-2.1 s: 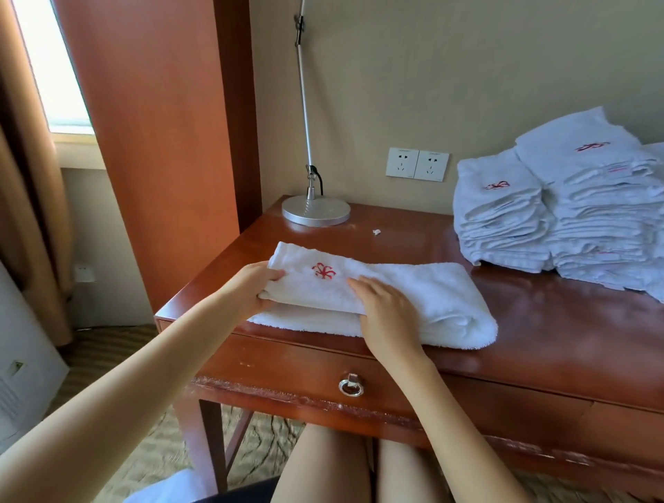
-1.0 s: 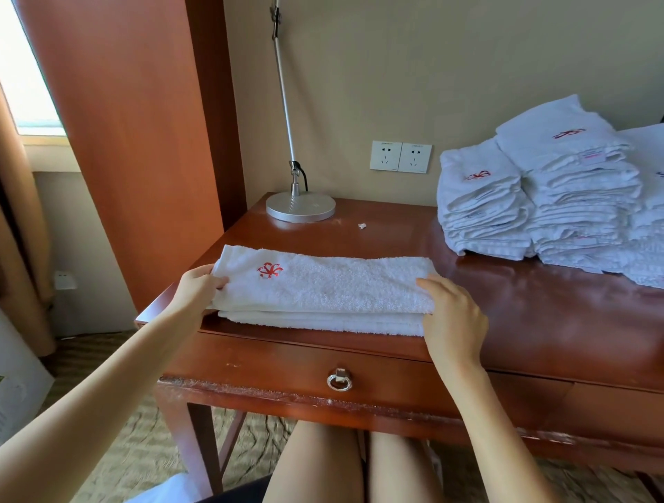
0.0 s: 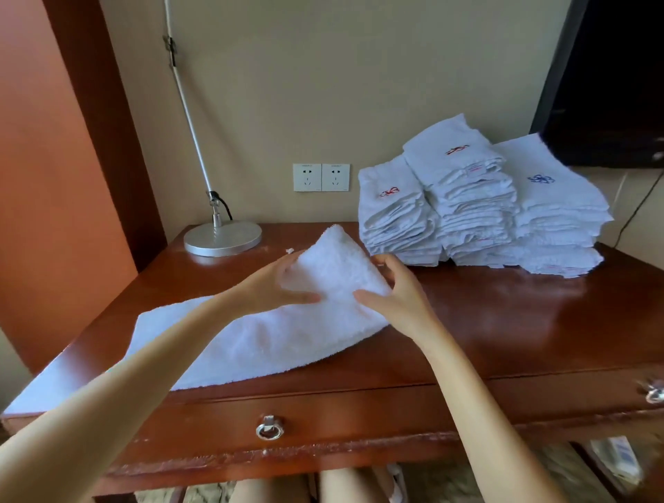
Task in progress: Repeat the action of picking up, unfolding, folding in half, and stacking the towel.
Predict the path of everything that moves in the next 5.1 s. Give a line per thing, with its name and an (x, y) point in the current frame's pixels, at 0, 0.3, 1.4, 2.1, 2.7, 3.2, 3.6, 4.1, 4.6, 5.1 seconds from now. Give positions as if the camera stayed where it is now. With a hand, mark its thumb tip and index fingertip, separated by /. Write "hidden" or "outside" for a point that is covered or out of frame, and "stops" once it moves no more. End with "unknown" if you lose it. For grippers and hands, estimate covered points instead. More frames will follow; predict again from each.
white towel with red flower logo: (275, 330) (352, 289) (478, 252) (383, 154) (389, 180) (389, 175) (387, 173) stops
left hand: (325, 299)/(312, 258) (399, 219)/(393, 204) (462, 299)/(467, 290) (372, 175)/(375, 178) (380, 184)/(366, 168) (408, 184)/(428, 171) (409, 188)/(422, 168) (248, 238)/(245, 210) outside outside
right hand: (353, 293)/(362, 266) (414, 222)/(414, 189) (519, 177)/(498, 182) (390, 89)/(386, 98) (389, 150)/(406, 159) (392, 153)/(391, 141) (392, 157)/(397, 149) (305, 143)/(296, 143) outside outside

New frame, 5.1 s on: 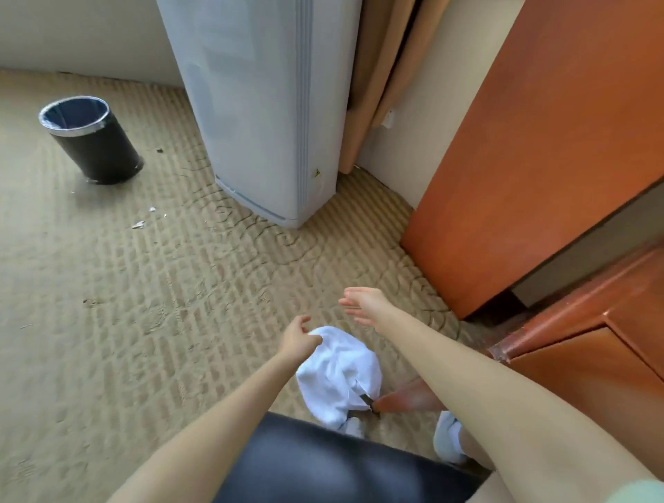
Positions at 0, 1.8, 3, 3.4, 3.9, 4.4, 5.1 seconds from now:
stained white towel with red logo: (338, 375) (343, 304) outside outside outside outside outside
left hand: (318, 341)/(310, 318) (350, 316)/(346, 327) outside outside outside outside outside
right hand: (345, 295)/(342, 292) (351, 326)/(360, 329) outside outside outside outside unknown

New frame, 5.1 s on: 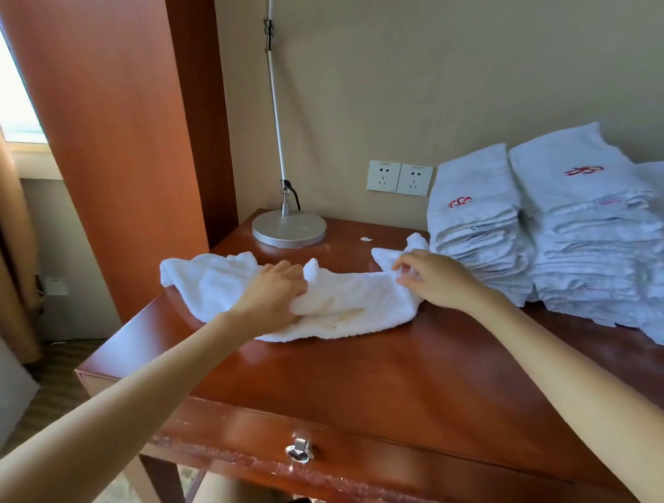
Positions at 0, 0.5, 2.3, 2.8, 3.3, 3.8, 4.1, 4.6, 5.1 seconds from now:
stained white towel with red logo: (316, 301) (312, 311) (352, 133) (355, 355) (339, 373) (332, 362) (329, 371) (315, 348) (342, 372)
left hand: (298, 310)/(298, 297) (287, 301)/(293, 262) unknown
right hand: (396, 277)/(394, 271) (384, 299)/(372, 280) outside (445, 195)/(467, 193) (413, 251)/(424, 245) (431, 280)/(435, 257) (512, 319)/(528, 339) (474, 316)/(505, 339) (581, 359)/(614, 384)

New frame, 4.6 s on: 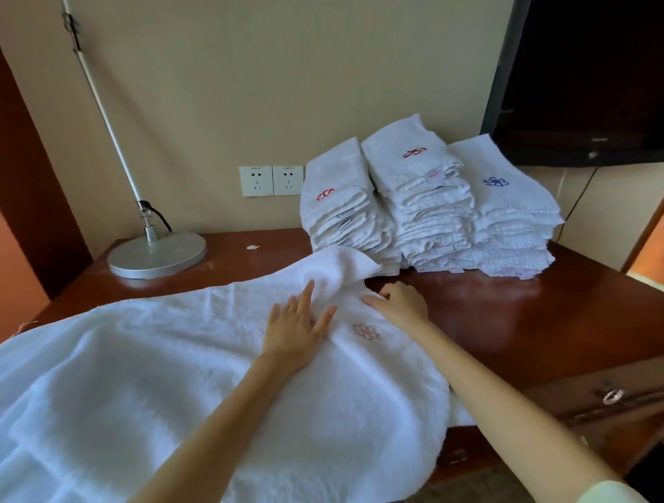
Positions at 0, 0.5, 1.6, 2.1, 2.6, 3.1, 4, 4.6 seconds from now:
stained white towel with red logo: (213, 379) (249, 392) (289, 383) (293, 392) (272, 393) (289, 348) (272, 370) (217, 384)
left hand: (332, 312)/(310, 279) (373, 349)/(365, 310) (478, 423)/(491, 381) outside/(517, 426) (373, 482)/(384, 480) (342, 289)/(329, 296) (210, 411)/(206, 360) (283, 404)/(317, 356)
right hand: (362, 294)/(389, 307) (445, 305)/(468, 317) (526, 399)/(528, 427) (532, 417)/(537, 389) (525, 386)/(528, 391) (466, 297)/(493, 318) (211, 357)/(209, 350) (332, 333)/(325, 329)

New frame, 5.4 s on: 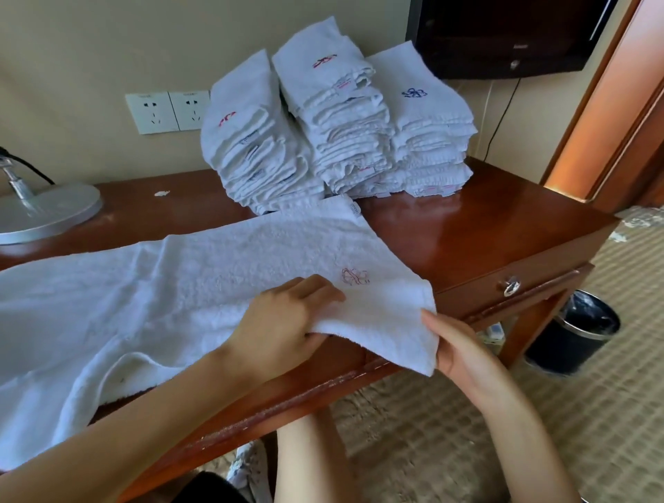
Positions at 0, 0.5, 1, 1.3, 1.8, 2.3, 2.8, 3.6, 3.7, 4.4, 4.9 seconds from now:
stained white towel with red logo: (187, 301) (193, 305) (178, 292) (181, 291) (164, 305) (143, 326) (125, 334) (116, 331) (129, 320) (157, 302) (86, 334)
left hand: (325, 323)/(342, 304) (281, 256)/(284, 249) (295, 259)/(304, 232) (276, 257)/(295, 228) (250, 262)/(259, 245) (98, 386)/(101, 313) outside outside outside outside outside
right hand: (417, 317)/(394, 312) (395, 213)/(380, 235) (355, 222)/(374, 228) (387, 231)/(396, 244) (367, 229)/(368, 218) (116, 344)/(102, 338) (31, 435)/outside outside outside (39, 308)/(32, 302) outside

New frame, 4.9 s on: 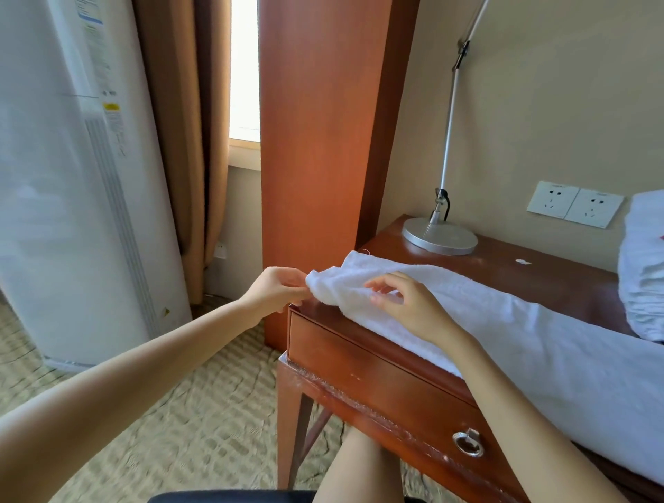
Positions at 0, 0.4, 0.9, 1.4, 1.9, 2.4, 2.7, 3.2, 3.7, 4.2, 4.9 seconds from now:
stained white towel with red logo: (498, 342) (501, 342) (505, 344) (515, 349) (523, 362) (517, 347) (523, 354) (518, 354) (518, 360) (528, 364) (532, 366)
left hand: (312, 292)/(313, 291) (321, 284)/(333, 281) (278, 278)/(297, 275) (298, 274)/(300, 278) (323, 267)/(313, 254) outside outside outside (661, 375)/(661, 375) outside outside
right hand: (370, 296)/(364, 289) (386, 303)/(381, 286) (378, 314)/(374, 289) (414, 299)/(413, 284) (473, 318)/(466, 306) outside outside outside outside outside outside

